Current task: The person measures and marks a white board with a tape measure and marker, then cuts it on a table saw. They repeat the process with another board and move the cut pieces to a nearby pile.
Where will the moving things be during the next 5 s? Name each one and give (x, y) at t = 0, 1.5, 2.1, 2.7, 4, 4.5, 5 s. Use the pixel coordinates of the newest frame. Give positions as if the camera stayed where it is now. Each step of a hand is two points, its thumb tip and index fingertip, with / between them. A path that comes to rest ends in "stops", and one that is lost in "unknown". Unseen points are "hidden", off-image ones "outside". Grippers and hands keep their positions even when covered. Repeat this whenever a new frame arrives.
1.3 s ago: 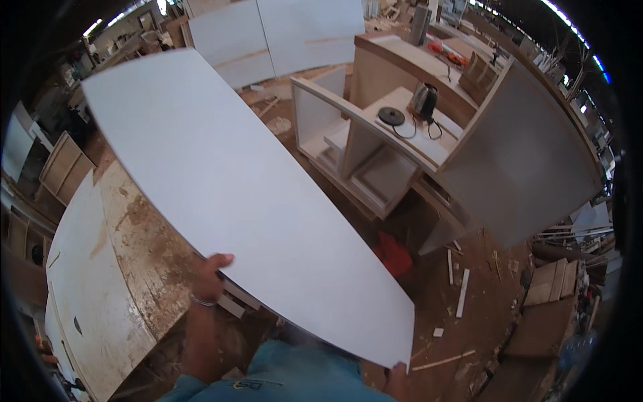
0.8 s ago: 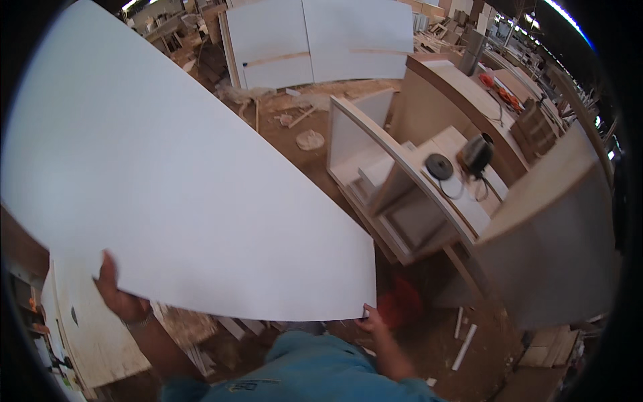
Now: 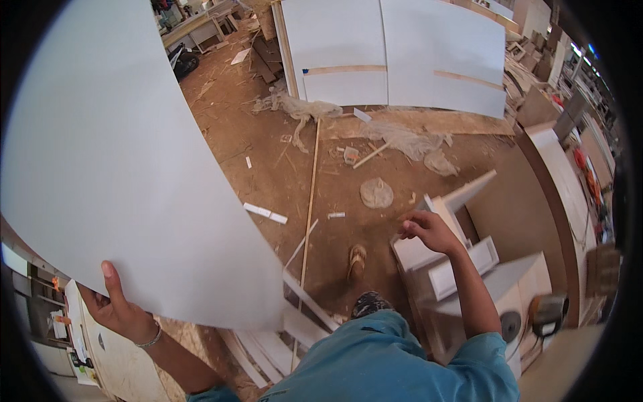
large white board: (126, 186) outside outside outside (455, 65) hidden hidden
left hand: (102, 265)/(88, 255) (331, 5)/(328, 10) (386, 23)/(383, 28) (392, 25)/(380, 22) (421, 123)/(422, 128) (371, 191)/(375, 191) (361, 322)/(371, 312)
right hand: (405, 220)/(402, 219) outside/(397, 4) (435, 18)/(433, 25) (423, 56)/(427, 58) (342, 158)/(342, 158) (299, 165)/(300, 168) (286, 227)/(285, 227)

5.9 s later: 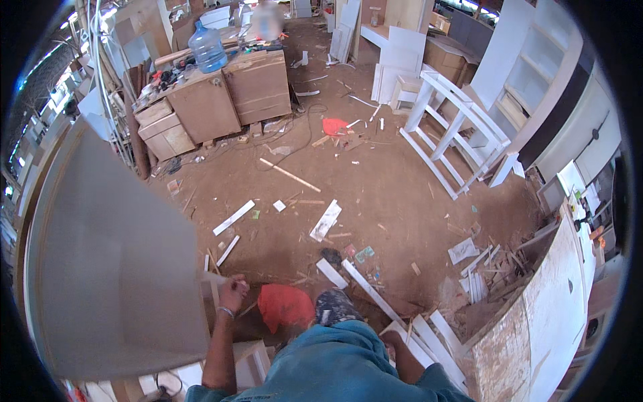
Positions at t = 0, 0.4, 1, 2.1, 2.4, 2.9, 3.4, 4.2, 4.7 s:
left hand: (241, 286)/(242, 283) (216, 197)/(216, 197) (197, 171)/(198, 177) (100, 193)/(104, 196) (84, 199)/(87, 201) (65, 211)/(67, 213) (53, 219)/(55, 222) (37, 226)/(38, 229) (33, 224)/(34, 226)
right hand: (377, 341)/(381, 341) (346, 263)/(350, 264) (160, 146)/(162, 148) (82, 190)/(84, 193) (64, 196)/(65, 199) (45, 205)/(47, 207) (40, 218)/(41, 219) (27, 224)/(27, 226) (20, 221)/(21, 223)

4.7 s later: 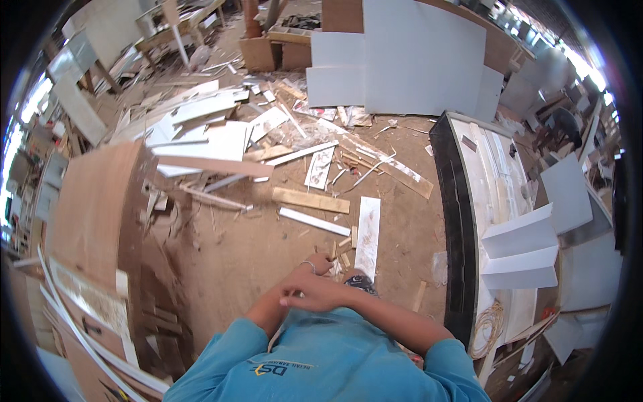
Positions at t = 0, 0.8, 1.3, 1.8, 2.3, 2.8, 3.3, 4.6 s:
long narrow white board with wood edge: (337, 87) (337, 87) (337, 87) (336, 89) (338, 92) (346, 96) (337, 81) (259, 49)
left hand: (333, 265)/(330, 263) (283, 167)/(281, 174) (323, 77)/(322, 81) (298, 95)/(298, 102) (315, 74)/(313, 72) (315, 79)/(315, 81) (302, 60)/(301, 60) (251, 50)/(256, 60)
right hand: (288, 302)/(285, 294) (430, 9)/outside outside (340, 68)/(339, 68) (340, 78)/(339, 73) (352, 77)/(351, 77) (350, 63)/(351, 64) (264, 5)/(268, 7)

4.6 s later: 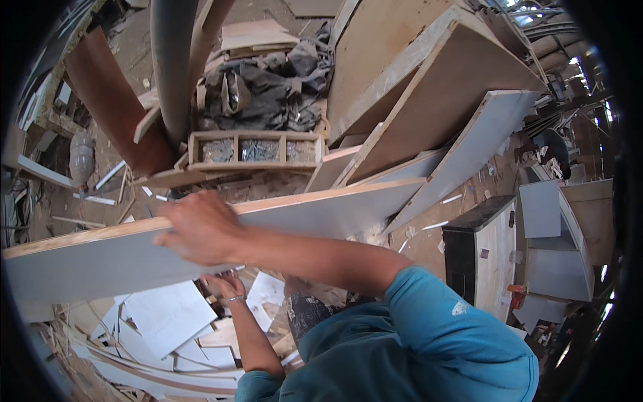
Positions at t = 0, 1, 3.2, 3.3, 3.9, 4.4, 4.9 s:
long narrow white board with wood edge: (201, 251) (230, 245) (499, 401) (499, 400) outside outside outside
left hand: (197, 282)/(208, 267) (46, 313)/(49, 277) (532, 373)/(526, 373) (528, 375)/(522, 376) outside outside outside
right hand: (163, 243)/(178, 227) (234, 245)/(272, 199) outside outside outside outside outside

